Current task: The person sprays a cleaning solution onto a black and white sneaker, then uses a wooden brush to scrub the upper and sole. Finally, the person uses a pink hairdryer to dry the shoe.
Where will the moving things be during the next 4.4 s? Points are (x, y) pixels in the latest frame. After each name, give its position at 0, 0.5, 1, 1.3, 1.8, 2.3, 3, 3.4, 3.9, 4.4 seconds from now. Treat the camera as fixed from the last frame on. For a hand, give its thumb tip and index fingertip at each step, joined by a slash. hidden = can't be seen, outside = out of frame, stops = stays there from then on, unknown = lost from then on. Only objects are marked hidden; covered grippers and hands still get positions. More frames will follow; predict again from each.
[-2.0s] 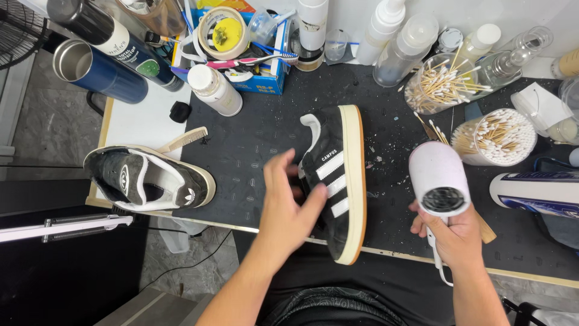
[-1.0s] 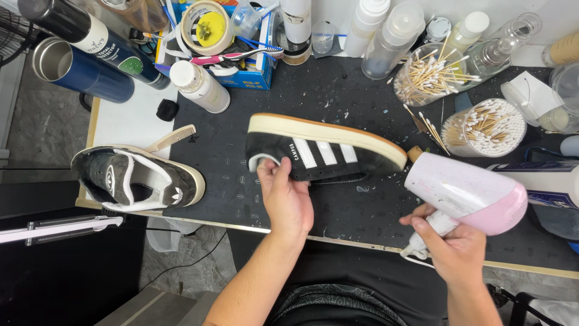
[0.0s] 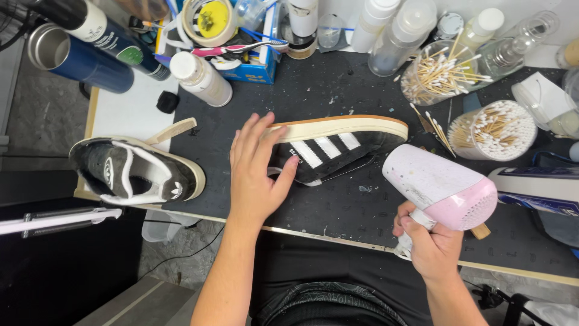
pink and white hairdryer: (439, 187) (439, 178) (429, 179) (422, 183) (396, 197) (317, 230) (425, 187) (337, 222) (410, 188) (415, 181)
left hand: (295, 158)/(286, 133) (290, 156)/(281, 147) (288, 161)/(281, 138) (312, 182)/(290, 130) (256, 156)/(270, 145) (238, 164)/(266, 145) (234, 165)/(267, 143) (236, 165)/(268, 144) (239, 165)/(268, 144) (243, 161)/(267, 144)
right hand: (405, 220)/(404, 210) (413, 219)/(410, 207) (399, 217)/(398, 207) (399, 223)/(395, 216) (374, 228)/(377, 218) (323, 252)/(329, 230) (392, 207)/(403, 190) (339, 251)/(335, 231) (379, 219)/(380, 217) (393, 220)/(390, 211)

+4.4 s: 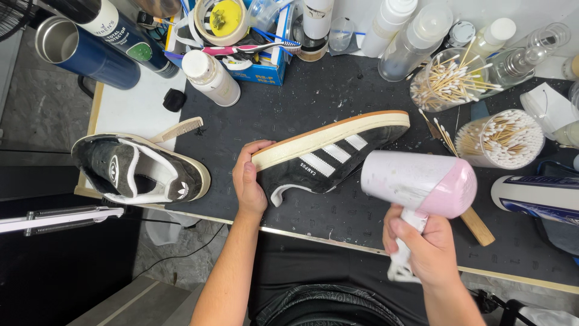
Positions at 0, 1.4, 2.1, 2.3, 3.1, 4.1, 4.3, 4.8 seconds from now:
pink and white hairdryer: (419, 184) (442, 180) (458, 163) (465, 165) (458, 163) (450, 163) (444, 165) (445, 160)
left hand: (247, 162)/(270, 144) (349, 173)/(344, 122) (388, 152)/(397, 103) (381, 120)/(390, 100) (363, 106)/(374, 99) (248, 196)/(255, 196) (236, 174)/(238, 165) (282, 182)/(255, 144)
right hand: (397, 222)/(393, 213) (408, 213)/(407, 205) (447, 212)/(425, 178) (450, 214)/(431, 180) (447, 211)/(426, 179) (448, 210)/(421, 183) (439, 212)/(414, 184) (441, 208)/(416, 180)

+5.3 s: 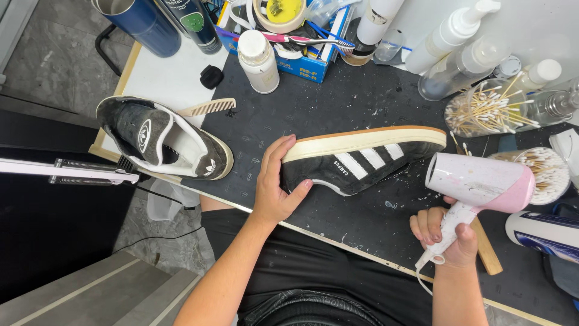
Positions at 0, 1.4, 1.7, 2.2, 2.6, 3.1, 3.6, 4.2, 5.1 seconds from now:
pink and white hairdryer: (479, 182) (477, 190) (478, 189) (476, 191) (477, 192) (478, 193) (484, 192) (482, 192) (390, 210)
left hand: (312, 180)/(292, 139) (332, 193)/(325, 170) (324, 186)/(337, 177) (325, 186)/(339, 173) (329, 194)/(350, 187) (368, 239)/(366, 206) (379, 270)/(385, 257) (312, 180)/(296, 135) (301, 182)/(302, 136)
right hand: (468, 229)/(448, 200) (464, 235)/(444, 205) (465, 236)/(444, 205) (461, 237)/(442, 207) (461, 237)/(442, 207) (461, 239)/(442, 207) (467, 237)/(447, 206) (458, 234)/(446, 202) (383, 253)/(385, 229)

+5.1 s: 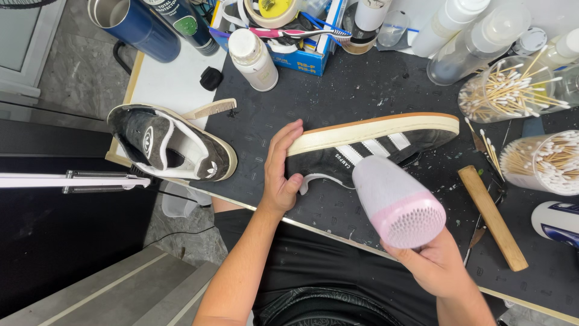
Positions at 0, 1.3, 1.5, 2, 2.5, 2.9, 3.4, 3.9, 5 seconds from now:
pink and white hairdryer: (398, 201) (407, 202) (366, 220) (501, 181) (481, 189) (490, 190) (409, 199) (340, 199) (383, 201)
left hand: (299, 176)/(301, 129) (289, 160)/(296, 128) (288, 157)/(295, 128) (289, 155)/(297, 129) (295, 156)/(294, 131) (285, 154)/(289, 133) (278, 149)/(294, 132) (258, 152)/(283, 130) (261, 156)/(272, 126)
right hand: (392, 245)/(393, 220) (381, 237)/(383, 229) (361, 248)/(368, 222) (457, 209)/(458, 200) (442, 220)/(446, 212) (449, 216)/(458, 206) (392, 232)/(401, 210) (341, 234)/(342, 227) (369, 232)/(365, 227)

